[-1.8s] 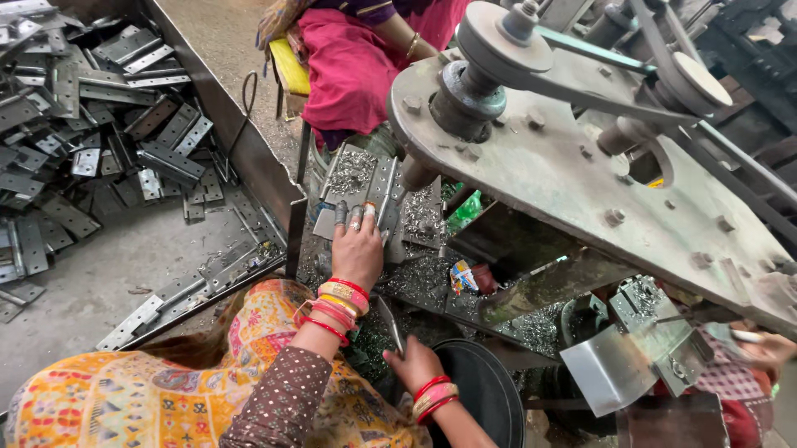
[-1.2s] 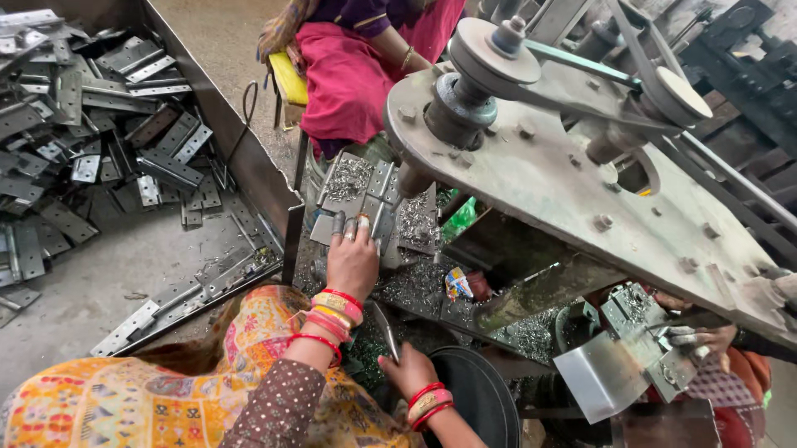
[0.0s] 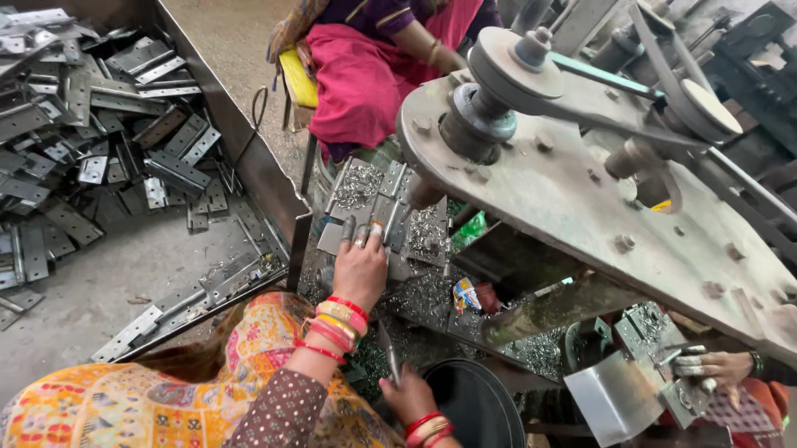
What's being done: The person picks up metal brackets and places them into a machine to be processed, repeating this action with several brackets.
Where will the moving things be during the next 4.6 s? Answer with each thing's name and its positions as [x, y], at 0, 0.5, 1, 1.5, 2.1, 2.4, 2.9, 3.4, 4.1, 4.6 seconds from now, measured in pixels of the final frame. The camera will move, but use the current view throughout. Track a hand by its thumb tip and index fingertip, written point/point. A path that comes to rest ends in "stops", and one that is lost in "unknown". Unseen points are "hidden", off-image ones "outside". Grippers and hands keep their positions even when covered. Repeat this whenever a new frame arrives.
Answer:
steel hinge bracket: [390, 218] [389, 205] [386, 197] [385, 260] [376, 235] [378, 236] [383, 232] [386, 230] [389, 216] [389, 202]
left hand: [379, 254]/[378, 246] [379, 240]/[377, 232] [381, 234]/[381, 232] [390, 300]/[388, 279] [387, 260]/[386, 243] [386, 279]/[379, 249] [386, 264]/[378, 255] [383, 256]/[376, 246] [379, 252]/[378, 246] [380, 240]/[378, 235]

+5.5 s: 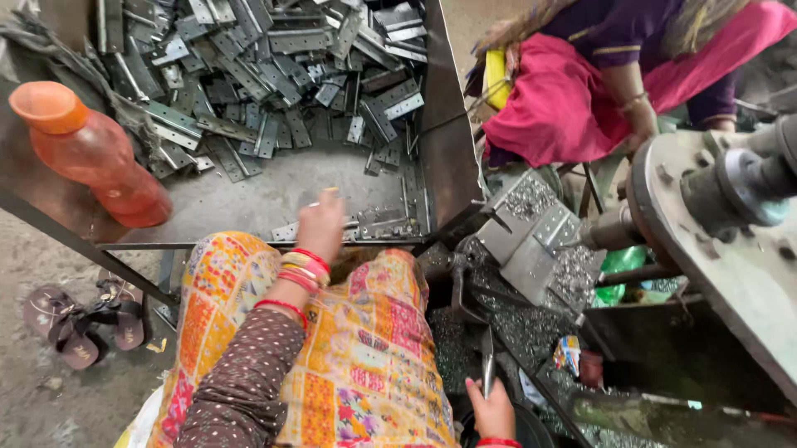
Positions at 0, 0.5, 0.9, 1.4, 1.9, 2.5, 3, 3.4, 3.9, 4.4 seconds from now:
steel hinge bracket: hidden hidden hidden [435, 203] [544, 283] [552, 266] [556, 262] [558, 258] [564, 246] [568, 239]
metal drill feed lever: [488, 367] [487, 371] [486, 374] [485, 378] [487, 381] [468, 379] [461, 384] [475, 382] stops
tarnished brownish hinge bracket: [225, 128] [225, 128] [228, 131] [291, 162] stops
left hand: [344, 217]/[343, 208] [281, 156]/[269, 142] [271, 150]/[266, 148] [421, 213]/[418, 203] [522, 310]/[529, 288] [529, 289]/[530, 279] [533, 284]/[535, 272] [533, 280]/[533, 275] [537, 277]/[541, 266] [545, 268]/[541, 267]

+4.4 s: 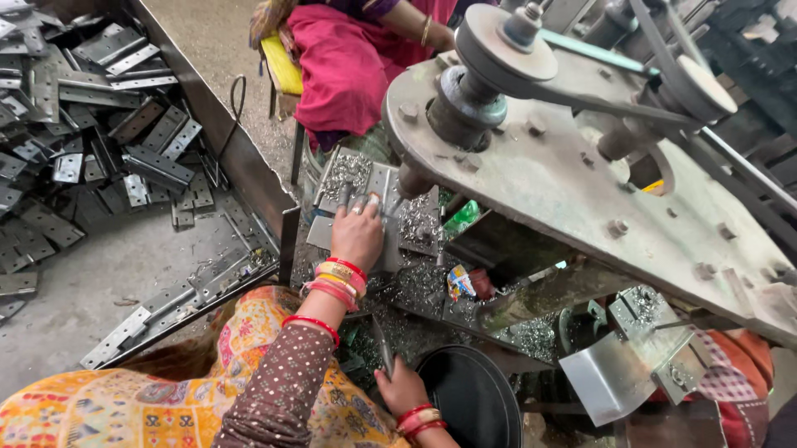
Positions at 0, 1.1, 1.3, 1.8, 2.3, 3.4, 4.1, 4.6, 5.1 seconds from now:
steel hinge bracket: [381, 189] [365, 242] [381, 244] [381, 228] [383, 217] [385, 194] stops
steel hinge bracket: hidden hidden hidden hidden hidden hidden [82, 208] [82, 208] [45, 160]
metal drill feed lever: [385, 352] [396, 349] [394, 345] [384, 355] [380, 359] [387, 360] [412, 329] [407, 334] [403, 340]
left hand: [377, 226]/[376, 226] [372, 269]/[357, 242] [380, 270]/[371, 245] [377, 255]/[372, 243] [375, 247]/[371, 236] [380, 234]/[377, 228] [190, 250]/[171, 239] [110, 170]/[81, 167] [87, 183]/[78, 172]
right hand: [377, 369]/[390, 368] [384, 368]/[402, 367] [384, 368]/[402, 366] [376, 372]/[390, 368] [374, 372]/[388, 371] [378, 373]/[392, 375] [389, 346]/[406, 341] unknown

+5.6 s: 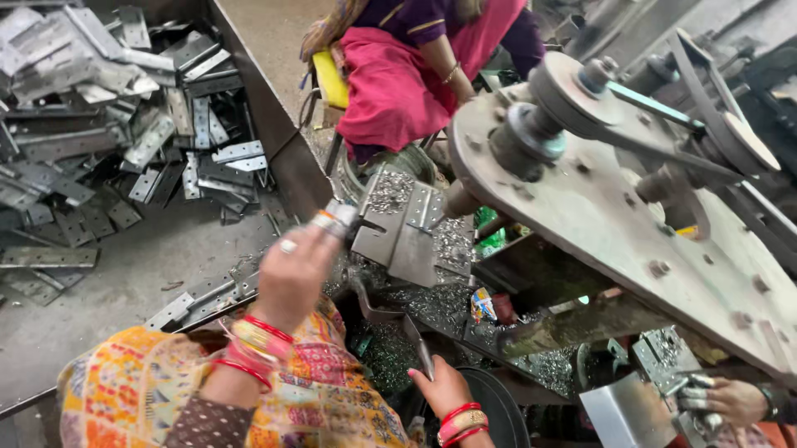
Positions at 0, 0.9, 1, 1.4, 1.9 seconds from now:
steel hinge bracket: [339, 220] [431, 232] [429, 234] [429, 223] [429, 220]
metal drill feed lever: [423, 353] [410, 362] [403, 364] [415, 352] [412, 357]
left hand: [322, 252]/[330, 233] [413, 260]/[412, 251] [413, 261]/[412, 251] [415, 254]/[414, 249] [414, 254]/[414, 245]
right hand: [411, 369]/[430, 370] [401, 375]/[414, 377] [396, 377]/[409, 378] [405, 380]/[422, 383] [398, 375]/[415, 375]

